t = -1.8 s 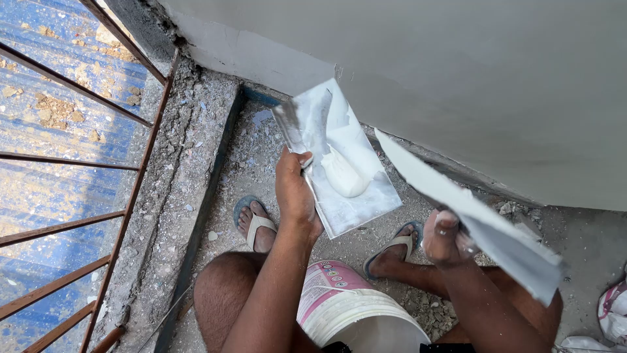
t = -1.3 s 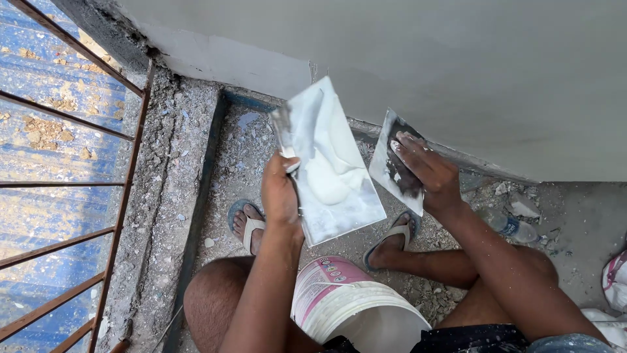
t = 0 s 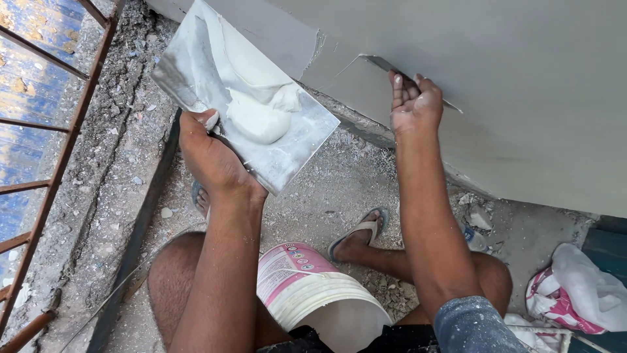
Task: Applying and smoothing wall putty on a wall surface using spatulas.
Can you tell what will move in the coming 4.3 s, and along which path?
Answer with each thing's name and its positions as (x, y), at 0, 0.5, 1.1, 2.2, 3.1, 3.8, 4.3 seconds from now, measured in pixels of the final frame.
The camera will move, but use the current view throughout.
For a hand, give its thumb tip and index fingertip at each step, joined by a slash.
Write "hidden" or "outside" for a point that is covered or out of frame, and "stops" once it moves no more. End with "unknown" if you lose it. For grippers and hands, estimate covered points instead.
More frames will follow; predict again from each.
wide steel putty spatula holding a putty supply: (245, 98) (232, 107) (239, 111) (311, 134) (459, 250) (152, 106) (174, 109)
rectangular steel spreading spatula: (411, 82) (394, 132) (327, 103) (467, 211) (458, 193) (313, 121) (301, 96)
left hand: (203, 114)/(217, 95) (186, 119)/(199, 97) (189, 124)/(208, 105) (253, 131)/(278, 124) (399, 260)/(468, 243) (108, 122)/(121, 89) (122, 117)/(141, 96)
right hand: (420, 77)/(413, 77) (390, 143)/(392, 139) (320, 101)/(315, 102) (444, 195)/(442, 203) (479, 202)/(458, 184) (310, 125)/(307, 120) (298, 96)/(295, 93)

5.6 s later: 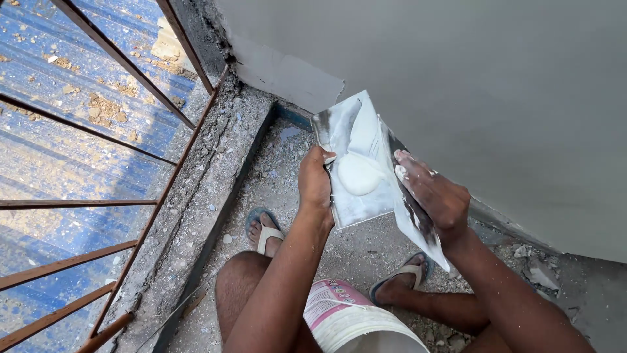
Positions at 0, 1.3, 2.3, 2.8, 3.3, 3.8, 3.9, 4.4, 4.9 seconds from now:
wide steel putty spatula holding a putty supply: (355, 157) (230, 130) (242, 126) (255, 131) (296, 137) (254, 125) (255, 124) (260, 120) (246, 122)
rectangular steel spreading spatula: (411, 196) (362, 161) (345, 110) (388, 85) (373, 153) (382, 128) (384, 124) (392, 104) (357, 130)
left hand: (323, 149)/(337, 145) (201, 140)/(212, 126) (209, 140)/(219, 137) (220, 137)/(231, 130) (255, 135)/(272, 124) (216, 138)/(230, 135) (219, 136)/(232, 130) (226, 131)/(236, 128) (210, 136)/(222, 131)
right hand: (404, 188)/(406, 174) (358, 165)/(356, 160) (341, 104)/(340, 104) (383, 96)/(388, 90) (372, 160)/(368, 140) (353, 141)/(345, 136) (351, 132)/(343, 129) (395, 98)/(389, 97) (360, 140)/(358, 138)

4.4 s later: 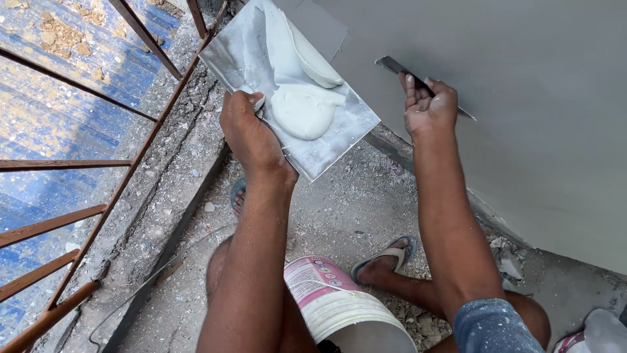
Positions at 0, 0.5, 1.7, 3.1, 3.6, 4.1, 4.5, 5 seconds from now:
wide steel putty spatula holding a putty supply: (287, 88) (269, 89) (248, 90) outside (401, 330) (365, 261) (454, 279) (227, 116)
rectangular steel spreading spatula: (423, 86) (379, 110) (400, 59) (538, 293) outside (506, 267) (483, 217) (395, 154)
left hand: (244, 97)/(256, 95) (224, 102)/(237, 96) (205, 103)/(218, 99) outside/(596, 349) (377, 323)/(405, 302) (349, 298)/(351, 289) (400, 296)/(464, 272) (177, 119)/(183, 112)
right hand: (430, 80)/(421, 77) (381, 122)/(378, 119) (405, 50)/(401, 48) (555, 303)/(550, 281) outside (521, 279)/(531, 254) (498, 228)/(482, 210) (390, 162)/(389, 154)

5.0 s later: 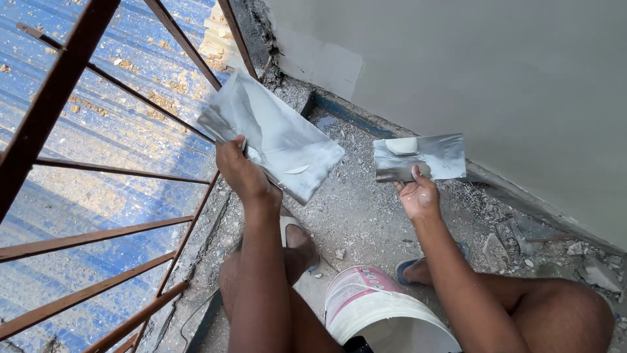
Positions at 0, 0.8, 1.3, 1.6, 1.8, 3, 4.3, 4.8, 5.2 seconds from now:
wide steel putty spatula holding a putty supply: (269, 137) (273, 146) (283, 139) (275, 140) (272, 140) (314, 97) (250, 111) (246, 100) (236, 104)
rectangular steel spreading spatula: (419, 158) (347, 117) (362, 100) (368, 72) (369, 62) (432, 144) (325, 113) (335, 87) (337, 54)
left hand: (237, 143)/(241, 138) (232, 134)/(246, 127) (252, 135)/(251, 129) (243, 134)/(252, 131) (241, 133)/(250, 131) (308, 132)/(309, 133) (249, 133)/(244, 119) (245, 126)/(241, 109) (238, 130)/(241, 127)
right hand: (415, 165)/(414, 159) (343, 120)/(341, 118) (349, 94)/(354, 90) (354, 67)/(361, 61) (356, 56)/(362, 49) (440, 151)/(449, 136) (321, 112)/(320, 109) (329, 81)/(330, 78) (330, 46)/(331, 44)

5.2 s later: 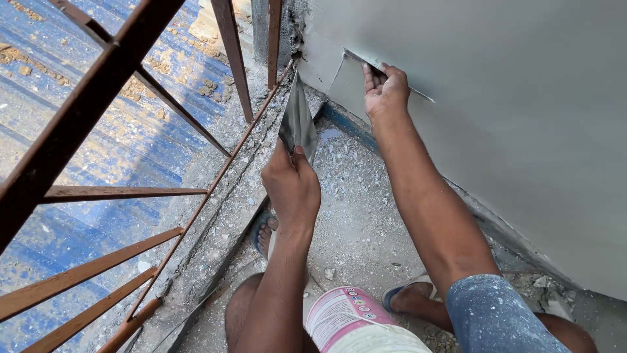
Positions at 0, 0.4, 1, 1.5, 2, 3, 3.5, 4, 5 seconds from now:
wide steel putty spatula holding a putty supply: (298, 118) (302, 143) (383, 173) (431, 171) (284, 113) (295, 120) (284, 114) (309, 150) (404, 168)
rectangular steel spreading spatula: (389, 74) (420, 110) (447, 173) (442, 152) (364, 152) (345, 96) (363, 57) (458, 142) (426, 157)
left hand: (296, 149)/(299, 144) (293, 147)/(296, 141) (347, 158)/(354, 151) (382, 181)/(425, 161) (279, 147)/(276, 124) (288, 154)/(286, 125) (276, 155)/(273, 130) (294, 149)/(298, 144) (365, 179)/(397, 153)
right hand: (384, 64)/(383, 61) (414, 120)/(421, 112) (447, 185)/(451, 165) (458, 163)/(444, 156) (364, 159)/(361, 151) (343, 88)/(341, 85) (363, 47)/(355, 48) (435, 158)/(450, 145) (437, 162)/(428, 156)

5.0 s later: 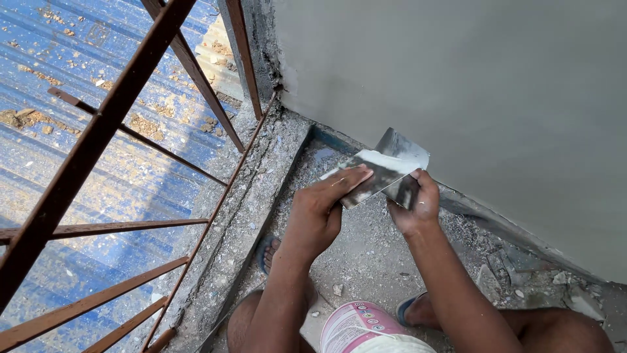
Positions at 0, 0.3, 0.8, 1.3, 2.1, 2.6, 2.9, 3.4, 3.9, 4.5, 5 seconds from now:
wide steel putty spatula holding a putty supply: (367, 176) (273, 150) (256, 153) (264, 153) (249, 146) (275, 175) (332, 186) (275, 187) (289, 191) (292, 176) (287, 177)
rectangular steel spreading spatula: (403, 164) (390, 154) (311, 137) (314, 125) (321, 77) (386, 135) (391, 239) (360, 167) (325, 126) (352, 74) (428, 151)
left hand: (337, 189)/(358, 165) (266, 186)/(275, 163) (253, 184)/(250, 156) (256, 185)/(253, 154) (247, 183)/(243, 160) (262, 173)/(262, 161) (297, 170)/(309, 166) (247, 182)/(249, 185) (250, 181)/(257, 165) (257, 169)/(266, 161) (254, 177)/(266, 158)
right hand: (413, 168)/(405, 163) (389, 166)/(387, 159) (307, 139)/(304, 137) (309, 118)/(308, 115) (318, 67)/(311, 68) (384, 150)/(380, 144) (391, 229)/(386, 220) (356, 173)/(357, 169) (321, 121)/(319, 118) (353, 64)/(347, 65) (406, 167)/(420, 160)

